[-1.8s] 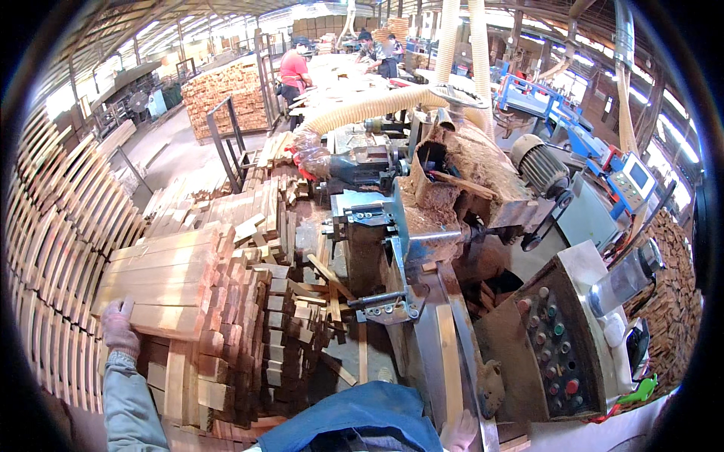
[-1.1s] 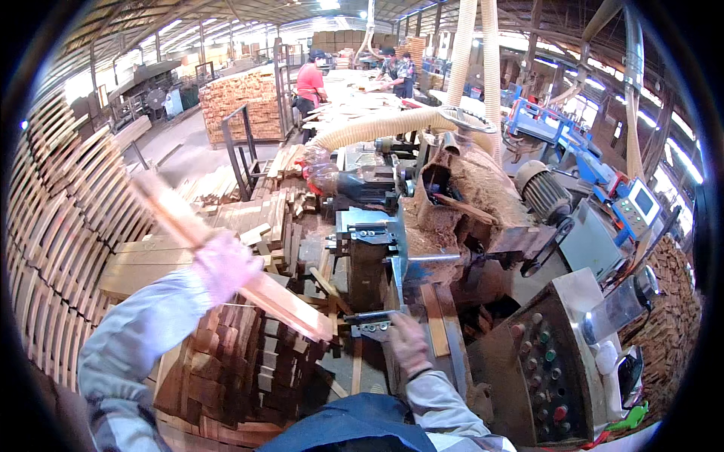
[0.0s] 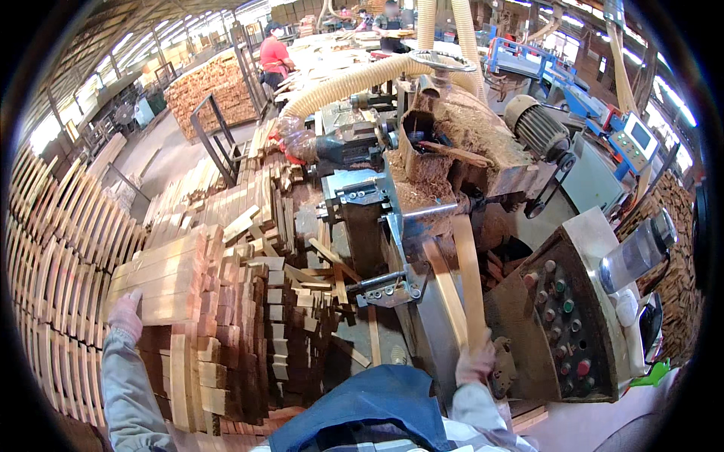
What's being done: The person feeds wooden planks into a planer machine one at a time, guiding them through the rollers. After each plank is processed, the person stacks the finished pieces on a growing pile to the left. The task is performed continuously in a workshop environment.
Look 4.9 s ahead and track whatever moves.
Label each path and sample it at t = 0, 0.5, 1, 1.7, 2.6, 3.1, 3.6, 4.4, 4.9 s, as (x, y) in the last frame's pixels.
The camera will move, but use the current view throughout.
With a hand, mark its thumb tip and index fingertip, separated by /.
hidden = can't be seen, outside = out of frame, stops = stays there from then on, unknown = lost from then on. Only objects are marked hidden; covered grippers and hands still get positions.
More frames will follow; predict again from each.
wooden plank: (469, 282) (450, 311) (458, 345) (445, 271) hidden hidden hidden hidden hidden
wooden plank: (149, 307) (149, 307) (151, 304) (154, 261) (192, 245) (282, 267) (341, 306) (334, 260) (335, 289)
left hand: (132, 310)/(137, 294) (145, 326)/(141, 296) (149, 314)/(144, 291) (149, 267)/(154, 238) (227, 266)/(234, 242) (151, 269)/(145, 253) (152, 276)/(148, 263) unknown
right hand: (463, 346)/(489, 330) (454, 378)/(475, 361) (463, 395)/(479, 381) (438, 303)/(444, 293) (285, 326)/(290, 261) (316, 339)/(337, 300) (349, 344)/(363, 329) (371, 315)/(378, 284) (381, 334)/(385, 308)

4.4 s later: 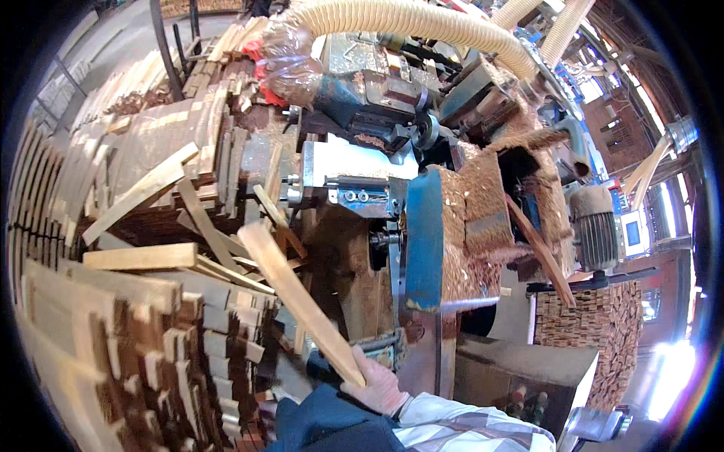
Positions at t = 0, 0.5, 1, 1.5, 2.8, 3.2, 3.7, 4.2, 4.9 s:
wooden plank: (303, 305) (290, 317) (300, 310) (388, 398) (415, 411) (433, 345) (458, 441) hidden hidden
wooden plank: hidden hidden hidden hidden hidden hidden (399, 415) (422, 388) (423, 374)
wooden plank: (59, 393) (59, 393) (59, 393) (59, 393) (59, 393) (59, 393) (59, 393) (62, 330) (81, 404)
right hand: (345, 389)/(358, 348) (349, 400)/(355, 363) (341, 389)/(352, 357) (389, 443)/(410, 425) (402, 443)/(416, 437) (414, 369)/(425, 357) (374, 436)/(406, 412) (410, 441)/(432, 432) (405, 427)/(425, 418)

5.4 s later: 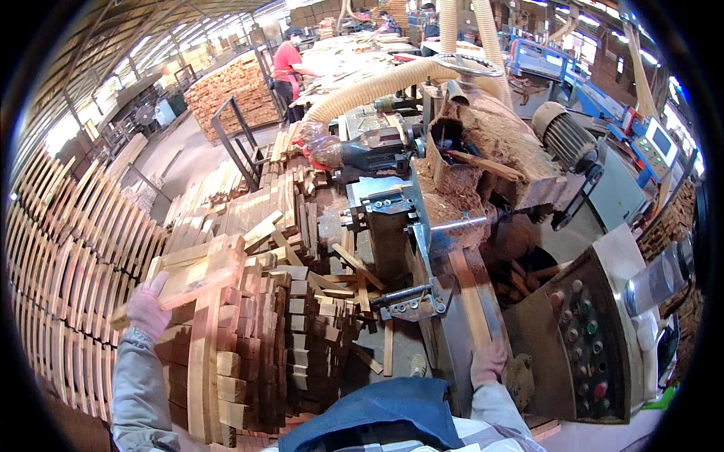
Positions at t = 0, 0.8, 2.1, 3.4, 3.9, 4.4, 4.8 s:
wooden plank: (472, 299) (452, 278) hidden hidden hidden hidden hidden
wooden plank: (181, 289) (390, 288) (474, 362) hidden hidden hidden hidden
wooden plank: (187, 268) (187, 268) (188, 280) (457, 320) (495, 317) (476, 323) (480, 346)
wooden plank: (153, 271) (153, 271) (153, 271) (153, 271) (148, 295) (147, 292) (151, 272)
left hand: (168, 307)/(165, 276) (353, 282)/(375, 262) (180, 297)/(172, 269) (299, 255)/(315, 230) (142, 333)/(131, 328) (144, 334)/(139, 326) (134, 320)/(123, 298)
right hand: (480, 352)/(488, 341) (411, 371)/(438, 335) (471, 419)/(489, 404) (453, 401)/(483, 377) (485, 385)/(510, 370) (472, 386)/(495, 369) (482, 399)/(493, 387)

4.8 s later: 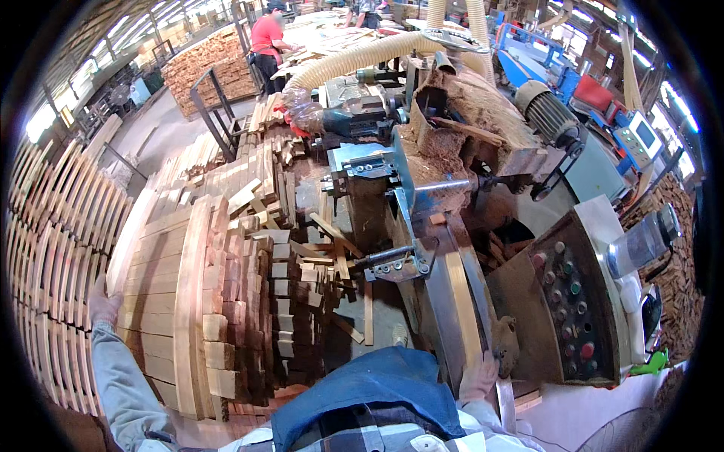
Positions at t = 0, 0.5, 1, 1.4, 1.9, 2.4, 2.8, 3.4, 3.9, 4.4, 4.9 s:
wooden plank: (464, 311) (451, 253) hidden hidden hidden hidden hidden hidden hidden hidden hidden
wooden plank: (130, 243) (245, 210) (442, 299) (476, 342) (455, 236) (471, 343) (454, 260) (454, 238) hidden hidden hidden
wooden plank: (190, 299) (190, 299) (190, 299) (191, 283) (197, 272) (211, 242) (232, 232) (410, 258) (473, 338) (465, 238) (468, 337)
wooden plank: hidden hidden hidden hidden hidden hidden hidden (141, 391) (141, 391) (165, 378) (174, 383)
left hand: (114, 298)/(102, 275) (238, 226)/(247, 203) (396, 259)/(414, 236) (207, 235)/(208, 226) (207, 275)/(179, 256) (207, 270)/(194, 222) (236, 248)/(264, 212) (416, 291)/(440, 276) (159, 256)/(149, 213) (131, 386)/(118, 368) (145, 383)/(132, 367)
right hand: (468, 365)/(478, 353) (416, 278)/(427, 250) (449, 376)/(476, 354) (472, 396)/(496, 383) (456, 305)/(477, 288) (468, 400)/(482, 387) (458, 311)/(463, 300) (423, 341)/(448, 309) (470, 398)/(494, 384) (458, 304)/(482, 289) (468, 396)/(481, 381)

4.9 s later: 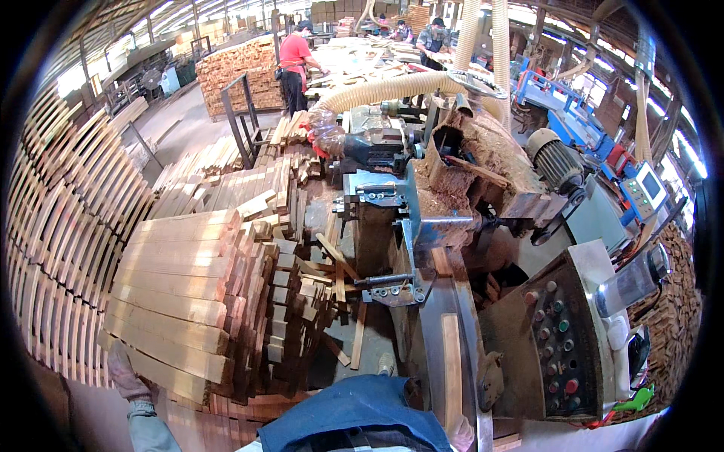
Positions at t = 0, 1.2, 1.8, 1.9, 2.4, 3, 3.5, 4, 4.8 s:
wooden plank: (451, 367) (442, 268) hidden hidden hidden hidden hidden hidden hidden
wooden plank: (154, 368) (268, 248) (453, 376) (455, 370) (450, 274) (449, 335) (440, 286) (435, 263) hidden
wooden plank: (163, 347) (163, 347) (163, 347) (163, 347) (154, 350) (168, 353) (168, 311) (233, 283) (450, 376)
left hand: (124, 361)/(115, 343) (272, 263)/(291, 245) (222, 227)/(241, 185) (171, 230)/(178, 193) (117, 337)/(112, 315) (140, 344)/(135, 325) (141, 286)/(142, 265) (230, 247)/(242, 234) (210, 249)/(220, 214)
right hand: (446, 425)/(461, 412) (330, 342)/(350, 289) (446, 433)/(470, 418) (449, 426)/(474, 412) (444, 337)/(468, 322) (449, 394)/(461, 382) (426, 313)/(431, 301) (376, 331)/(382, 310) (441, 429)/(466, 412)

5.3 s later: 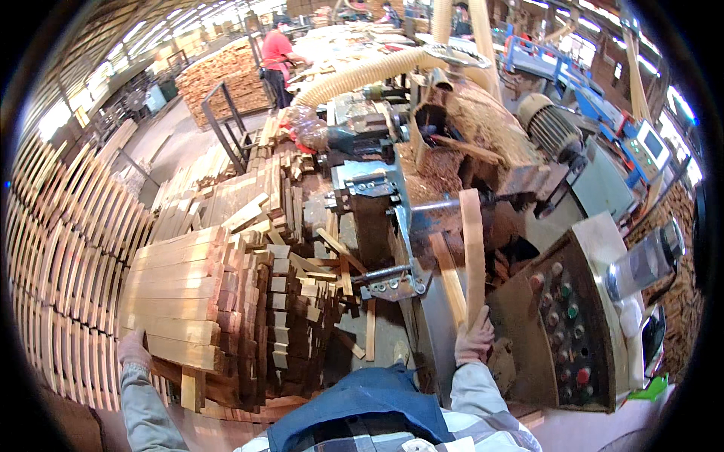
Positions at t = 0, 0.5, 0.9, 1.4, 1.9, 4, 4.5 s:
wooden plank: (473, 258) (453, 325) (454, 320) (436, 262) (436, 262) hidden hidden
wooden plank: (167, 348) (177, 349) (171, 353) (163, 302) (331, 251) (453, 299) (443, 263)
left hand: (143, 354)/(139, 331) (150, 354)/(139, 328) (149, 344)/(145, 332) (136, 298)/(133, 272) (346, 275)/(363, 260) (149, 334)/(145, 313) (154, 332)/(151, 318)
right hand: (462, 329)/(486, 311) (457, 389)/(474, 373) (460, 375)/(474, 359) (418, 290)/(422, 279) (368, 347)/(392, 302) (461, 355)/(470, 342) (418, 319)/(426, 299)

